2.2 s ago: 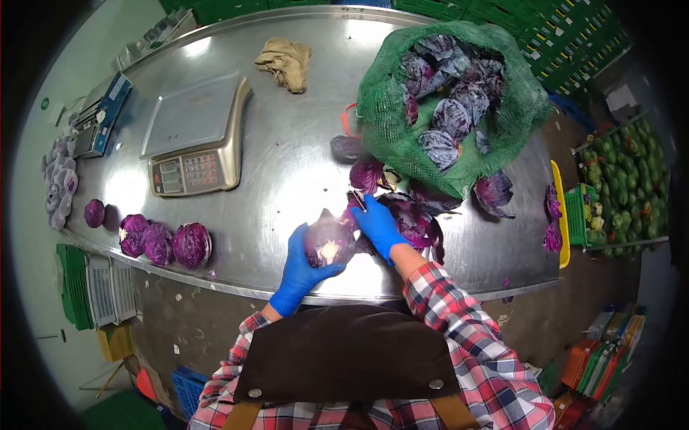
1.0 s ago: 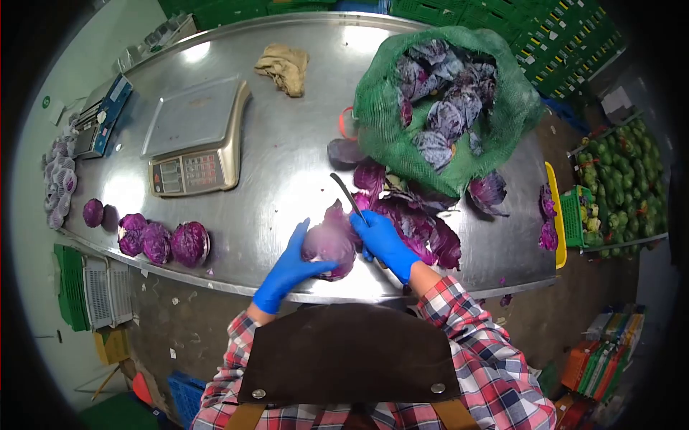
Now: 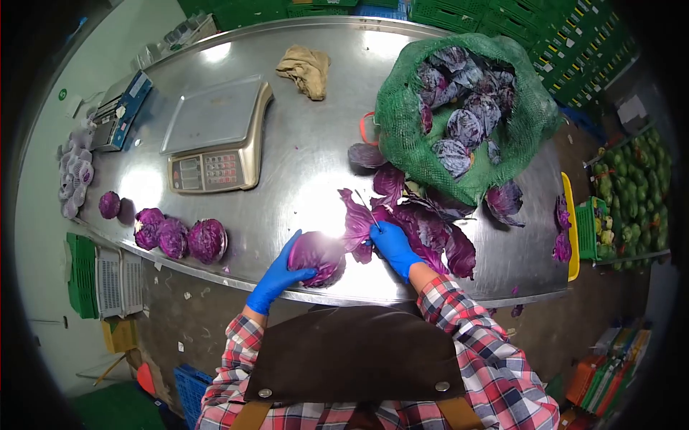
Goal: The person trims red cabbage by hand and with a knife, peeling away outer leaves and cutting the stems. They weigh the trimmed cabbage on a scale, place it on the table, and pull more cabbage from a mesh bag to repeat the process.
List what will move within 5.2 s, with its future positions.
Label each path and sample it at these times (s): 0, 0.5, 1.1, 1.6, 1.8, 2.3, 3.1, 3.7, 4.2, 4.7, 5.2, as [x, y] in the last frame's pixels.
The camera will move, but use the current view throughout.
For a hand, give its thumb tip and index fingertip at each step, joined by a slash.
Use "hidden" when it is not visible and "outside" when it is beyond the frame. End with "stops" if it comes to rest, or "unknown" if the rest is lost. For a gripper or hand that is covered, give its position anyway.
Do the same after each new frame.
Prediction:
peeled red cabbage: [317, 259] [333, 261] [312, 264] [324, 262] [331, 267] [321, 268] [312, 252] [295, 236] [316, 237] [320, 241] [318, 242]
curved knife: [369, 212] [374, 216] [380, 222] [352, 241] [350, 230] [346, 220] [340, 202] [346, 219] [340, 213] [335, 209] [338, 200]
left hand: [314, 272]/[299, 233] [346, 286]/[305, 236] [320, 286]/[290, 245] [317, 269]/[304, 235] [318, 266]/[315, 238] [305, 263]/[315, 245] [279, 239]/[300, 230] [261, 241]/[296, 226] [328, 247]/[291, 218] [331, 259]/[292, 228] [324, 259]/[295, 226]
right hand: [369, 229]/[372, 225] [339, 259]/[346, 241] [374, 245]/[371, 243] [345, 256]/[341, 237] [352, 258]/[348, 249] [345, 261]/[348, 255] [334, 237]/[334, 225] [347, 242]/[343, 223] [335, 234]/[335, 212] [340, 215]/[341, 214] [325, 219]/[334, 215]

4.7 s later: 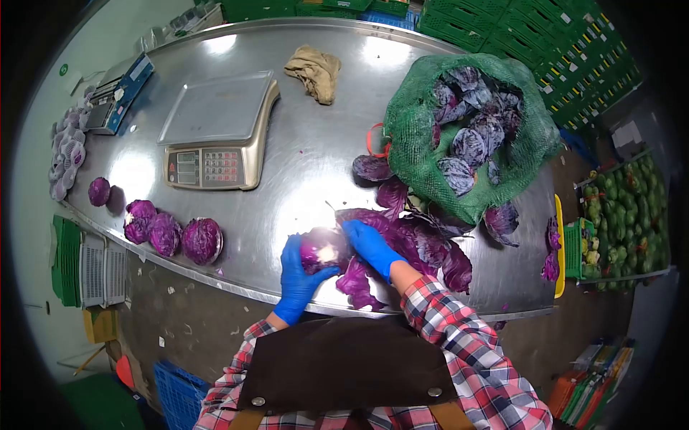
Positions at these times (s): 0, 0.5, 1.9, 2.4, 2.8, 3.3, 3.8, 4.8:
peeled red cabbage: [323, 250] [320, 250] [316, 257] [316, 253] [329, 249] [325, 254] [325, 264] [275, 242]
curved knife: [338, 218] [343, 210] [363, 222] [350, 217] [338, 212] [337, 220] [373, 209] [443, 224]
pile of purple cabbage leaves: [418, 249] [418, 249] [418, 249] [418, 249] [418, 249] [418, 249] [418, 249] [392, 261]
left hand: [333, 269]/[295, 235] [325, 269]/[296, 233] [328, 276]/[289, 239] [338, 270]/[291, 239] [344, 268]/[296, 233] [337, 280]/[301, 234] [328, 301]/[310, 244] [245, 250]/[266, 237]
right hand: [344, 225]/[343, 223] [330, 229]/[337, 224] [361, 235]/[357, 216] [327, 256]/[327, 230] [337, 226]/[338, 224] [332, 238]/[337, 234] [362, 222]/[365, 221] [430, 237]/[436, 228]

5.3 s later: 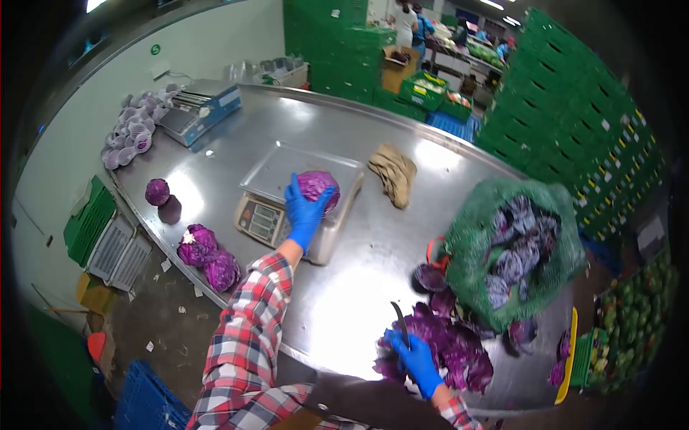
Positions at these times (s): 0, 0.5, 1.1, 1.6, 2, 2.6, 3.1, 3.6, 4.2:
peeled red cabbage: [317, 190] [313, 187] [313, 187] [313, 189] [228, 238] hidden hidden hidden hidden
curved knife: [403, 326] [385, 331] [386, 338] [386, 334] [385, 335] [357, 353] [443, 358] [512, 352] [539, 318]
round trimmed red cabbage: [264, 294] [263, 295] [218, 252] [179, 206] [179, 206] hidden hidden hidden hidden
pile of purple cabbage leaves: [447, 346] [447, 346] [447, 346] [447, 346] [447, 346] [447, 346] [533, 366] [552, 356] [552, 356]
left hand: [330, 190]/[293, 175] [297, 315]/[300, 304] [258, 208]/[245, 207] [318, 194]/[297, 170] [209, 244]/[221, 232] [403, 311]/[400, 290] [521, 346]/[523, 342] [526, 252]/[518, 234] [521, 286]/[531, 265]
right hand: [394, 344]/[393, 338] [379, 343]/[375, 343] [379, 350]/[374, 352] [380, 349]/[378, 356] [375, 347]/[375, 351] [359, 364]/[360, 360] [496, 364]/[495, 360] [511, 354]/[503, 352] [535, 324]/[535, 318]

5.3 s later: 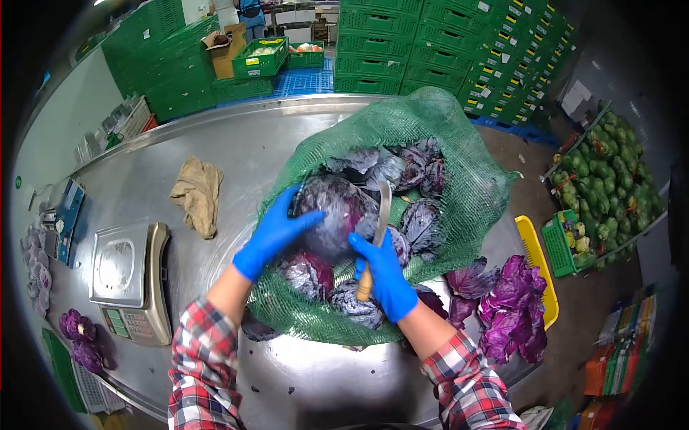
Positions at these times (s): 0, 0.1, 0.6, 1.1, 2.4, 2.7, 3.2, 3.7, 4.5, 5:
curved knife: [380, 228] [392, 249] [289, 389] [323, 361] hidden [268, 377] [252, 404] [292, 420] [277, 390] [284, 399]
large dark red cabbage: [335, 215] [335, 230] [245, 395] [240, 418] [247, 407] [254, 407] [232, 422] [237, 403] [246, 407] [234, 390]
gray cabbage leaf with purple center: hidden hidden hidden [298, 361] [318, 372] stops
left hand: [320, 215]/[302, 186] [324, 255]/[294, 201] [252, 426]/[210, 386] [248, 429]/[212, 393] [255, 418]/[219, 382] [260, 411]/[221, 382] outside/[204, 410] [218, 409]/[212, 387] [218, 395]/[198, 367] [205, 384]/[203, 365]
right hand: [352, 238]/[365, 227] [357, 268]/[378, 239] [273, 408]/[272, 381] [300, 378]/[307, 365] [291, 415]/[290, 409] [287, 398]/[289, 395] [261, 426]/[265, 410] [297, 428]/[301, 424] [282, 412]/[280, 401] [305, 427]/[309, 422]

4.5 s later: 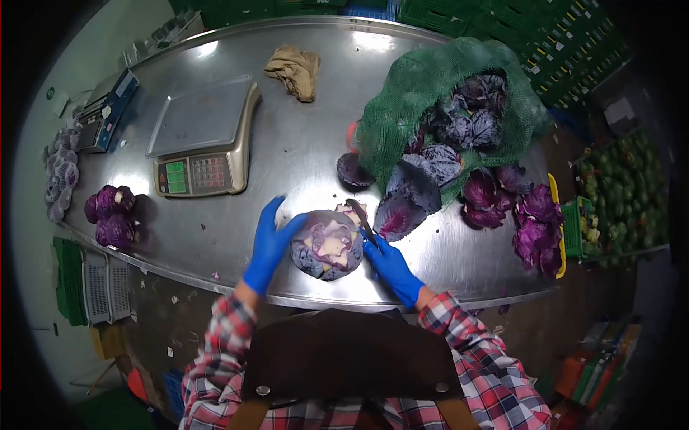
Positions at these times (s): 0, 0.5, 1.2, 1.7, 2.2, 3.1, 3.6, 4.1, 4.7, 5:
curved knife: [365, 224] [369, 235] [375, 250] [345, 212] [362, 198] [340, 227] [344, 209] [336, 221] [342, 212] [364, 212]
large dark red cabbage: [326, 245] [313, 230] [319, 241] [319, 237] [336, 242] [324, 254] [311, 252] [320, 248] [310, 255] [305, 262]
left hand: [306, 223]/[287, 197] [290, 215]/[288, 200] [304, 220]/[308, 200] [316, 238]/[289, 203] [342, 254]/[308, 216] [328, 260]/[303, 220] [310, 259]/[275, 234] [331, 252]/[293, 220] [309, 266]/[280, 233] [301, 278]/[276, 253]
right hand: [365, 247]/[360, 241] [378, 273]/[378, 272] [375, 257]/[378, 254] [356, 233]/[359, 209] [361, 211]/[364, 218] [348, 246]/[353, 224] [348, 229]/[349, 219] [345, 235]/[348, 241] [338, 221]/[338, 233] [354, 216]/[364, 207]

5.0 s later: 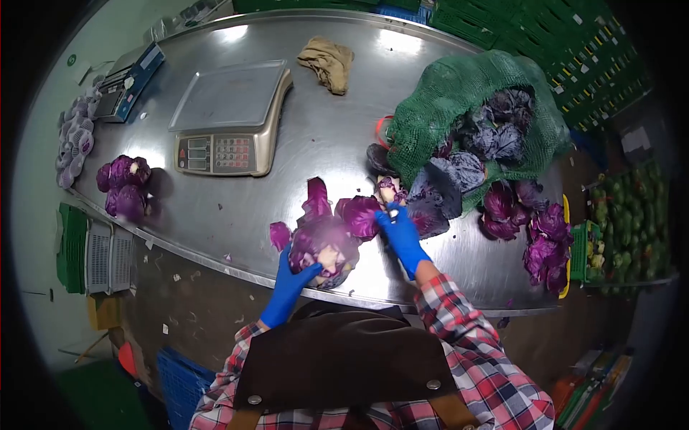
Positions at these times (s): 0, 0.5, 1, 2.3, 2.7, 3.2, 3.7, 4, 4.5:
curved knife: [386, 210] [349, 197] [355, 201] [354, 212] [356, 190] [360, 192] [364, 195] [366, 196] hidden
large dark red cabbage: [324, 253] [341, 234] [334, 247] [347, 245] [336, 241] [337, 241] [345, 235] [323, 247] [357, 232]
left hand: [319, 269]/[294, 241] [339, 234]/[317, 207] [324, 262]/[316, 217] [355, 259]/[328, 208] [335, 258]/[306, 216] [347, 261]/[310, 224] [352, 253]/[317, 219] [323, 262]/[290, 231] [360, 251]/[323, 205]
right hand: [377, 213]/[387, 205] [356, 213]/[359, 204] [354, 218]/[355, 220] [366, 231]/[368, 212] [356, 201]/[357, 206] [357, 242]/[371, 221] [379, 220]/[373, 233] [365, 220]/[369, 211] [380, 243]/[386, 221]

